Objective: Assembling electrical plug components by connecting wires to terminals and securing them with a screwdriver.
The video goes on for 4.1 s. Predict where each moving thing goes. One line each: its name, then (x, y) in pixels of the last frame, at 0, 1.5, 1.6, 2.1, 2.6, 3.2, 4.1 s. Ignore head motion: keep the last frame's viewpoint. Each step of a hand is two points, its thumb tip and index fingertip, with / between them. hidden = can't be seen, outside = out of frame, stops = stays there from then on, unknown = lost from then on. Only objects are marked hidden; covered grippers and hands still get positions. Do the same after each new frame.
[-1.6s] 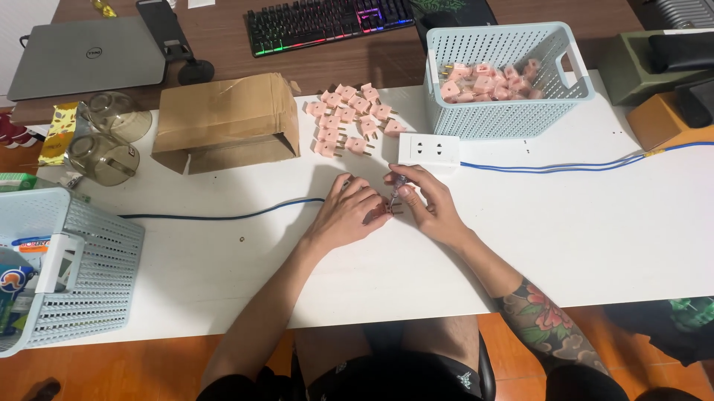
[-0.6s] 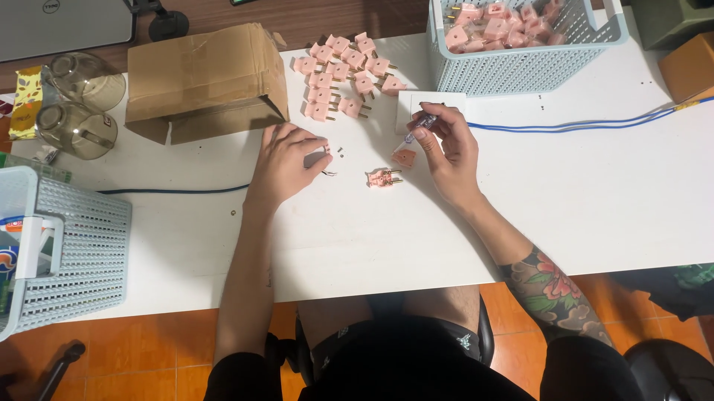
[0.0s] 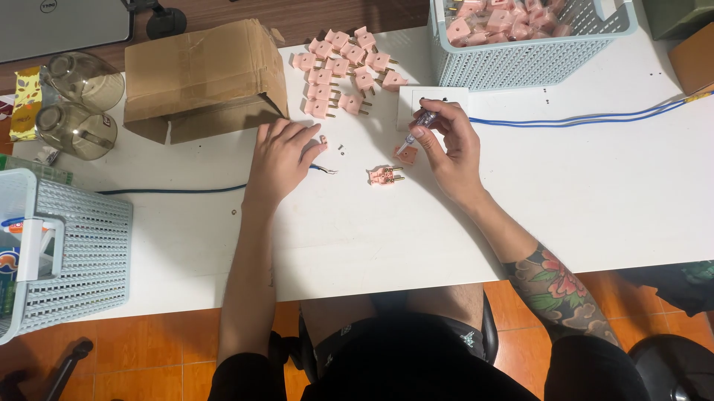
clear-handled screwdriver: (416, 129) (414, 134) (418, 127) (421, 123) (396, 132) (387, 130) (387, 130)
blue cable with stripped ends: (206, 190) (206, 190) (206, 190) (206, 191) (212, 188) (226, 184) (222, 186)
left hand: (323, 149)/(320, 130) (374, 183)/(369, 157) (347, 166)/(340, 149) (323, 167)/(312, 167) (342, 156)/(336, 163) (368, 155)/(359, 153) (367, 153)/(363, 151)
right hand: (417, 128)/(424, 101) (404, 138)/(413, 112) (410, 128)/(423, 105) (415, 127)/(426, 115) (419, 140)/(419, 136) (385, 153)/(387, 151) (380, 153)/(373, 161)

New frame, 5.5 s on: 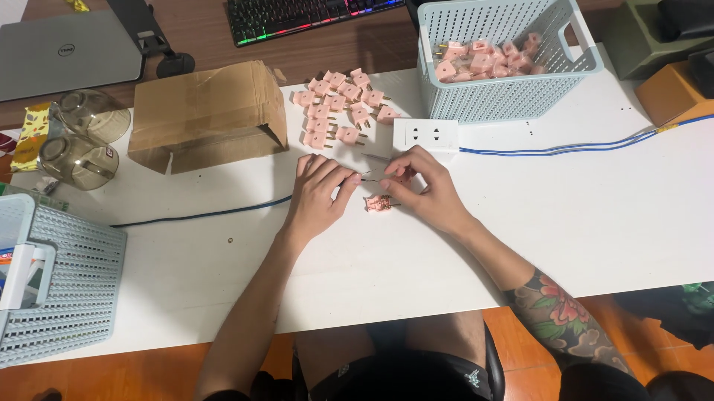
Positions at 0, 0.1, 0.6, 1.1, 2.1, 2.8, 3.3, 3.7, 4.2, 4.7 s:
left hand: (359, 177)/(354, 180) (360, 178)/(355, 181) (363, 180)/(358, 181) (361, 178)/(356, 181) (364, 188)/(359, 190) (364, 190)/(355, 195) (369, 200)/(353, 196) (373, 213)/(360, 201) stops
right hand: (382, 186)/(385, 171) (379, 189)/(380, 174) (374, 189)/(379, 181) (371, 191)/(376, 191) (377, 187)/(379, 176) (378, 184)/(379, 180) (384, 191)/(391, 184) (385, 197)/(393, 189) stops

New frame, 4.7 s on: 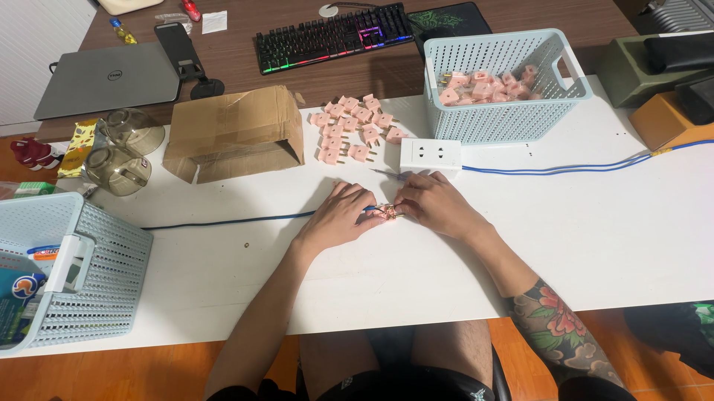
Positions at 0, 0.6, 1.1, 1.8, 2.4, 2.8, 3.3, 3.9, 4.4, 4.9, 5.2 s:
brass plug pin: hidden (388, 204) (386, 203) (386, 201) (385, 201) (386, 199) (388, 199) (386, 200) (393, 192) stops
left hand: (379, 221)/(368, 213) (377, 207)/(367, 206) (378, 205)/(368, 208) (376, 204)/(365, 208) (374, 203)/(361, 205) (375, 207)/(361, 204) (374, 202)/(361, 202) (374, 204)/(362, 204) (364, 188)/(358, 201) (370, 192)/(363, 203) (372, 194)/(367, 202)
right hand: (392, 210)/(400, 205) (386, 207)/(392, 203) (386, 206)/(385, 201) (385, 204)/(384, 201) (382, 207)/(380, 199) (384, 205)/(383, 198) (384, 205)/(382, 197) (382, 206)/(382, 198) (389, 196)/(389, 189) stops

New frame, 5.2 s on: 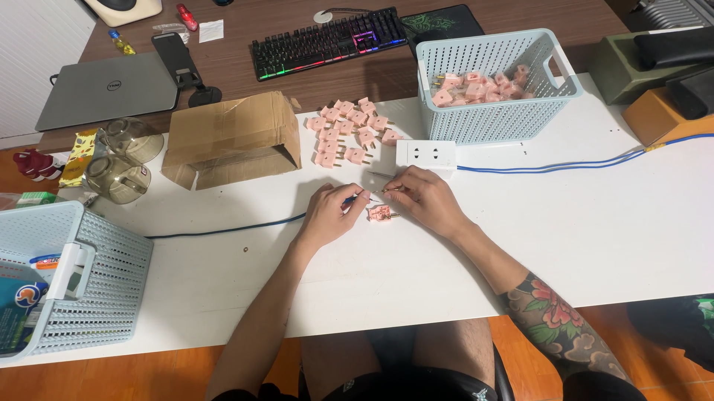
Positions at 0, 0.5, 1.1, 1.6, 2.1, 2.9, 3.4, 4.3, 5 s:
left hand: (368, 196)/(363, 204) (367, 196)/(362, 206) (367, 196)/(361, 206) (367, 198)/(361, 211) (369, 200)/(364, 212) (372, 203)/(365, 213) (374, 210)/(372, 207) (373, 215)/(375, 213) (372, 222)/(376, 209)
right hand: (387, 195)/(388, 188) (386, 195)/(387, 188) (385, 196)/(386, 188) (384, 199)/(383, 192) (383, 201)/(381, 194) (384, 203)/(383, 197) (385, 206)/(384, 199) (384, 209)/(384, 205) (385, 208)/(384, 206)

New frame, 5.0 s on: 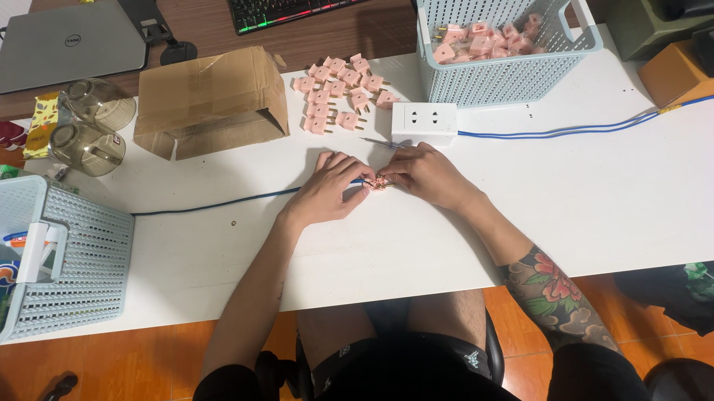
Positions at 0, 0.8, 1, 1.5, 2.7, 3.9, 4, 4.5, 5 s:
clear-handled screwdriver: (386, 144) (386, 144) (394, 148) (402, 142) (394, 152) stops
right hand: (381, 177)/(380, 175) (385, 178)/(385, 175) (415, 147)/(415, 144) (412, 150)/(418, 138) (405, 147)/(389, 133) (408, 143)/(397, 128) (407, 143)/(396, 129) (407, 143)/(392, 132) (406, 146)/(389, 136)

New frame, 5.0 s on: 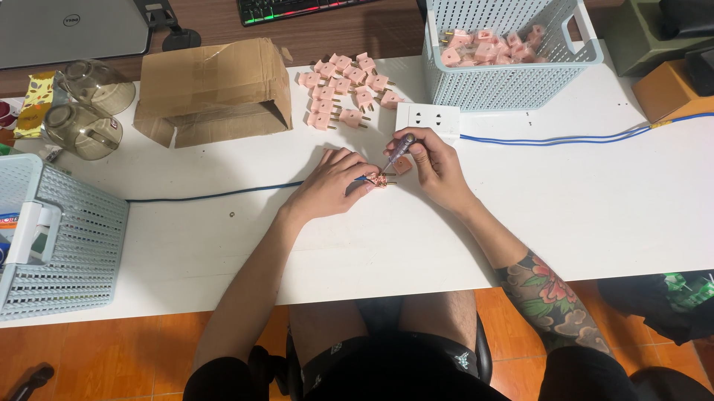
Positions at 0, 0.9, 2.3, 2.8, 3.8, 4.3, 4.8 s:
clear-handled screwdriver: (398, 150) (390, 153) (386, 160) (384, 160) (388, 152) stops
blue cable with stripped ends: (235, 193) (235, 192) (217, 190) (217, 190) (238, 191) stops
left hand: (373, 187)/(376, 175) (373, 188)/(375, 174) (416, 390)/(434, 355) (381, 392)/(375, 376) (369, 170)/(362, 165) (380, 189)/(375, 168) (379, 189)/(373, 173)
right hand: (410, 145)/(394, 134) (392, 153)/(388, 131) (381, 165)/(378, 146) (380, 165)/(377, 147) (388, 155)/(382, 126) (391, 154)/(381, 126) (388, 156)/(377, 131)

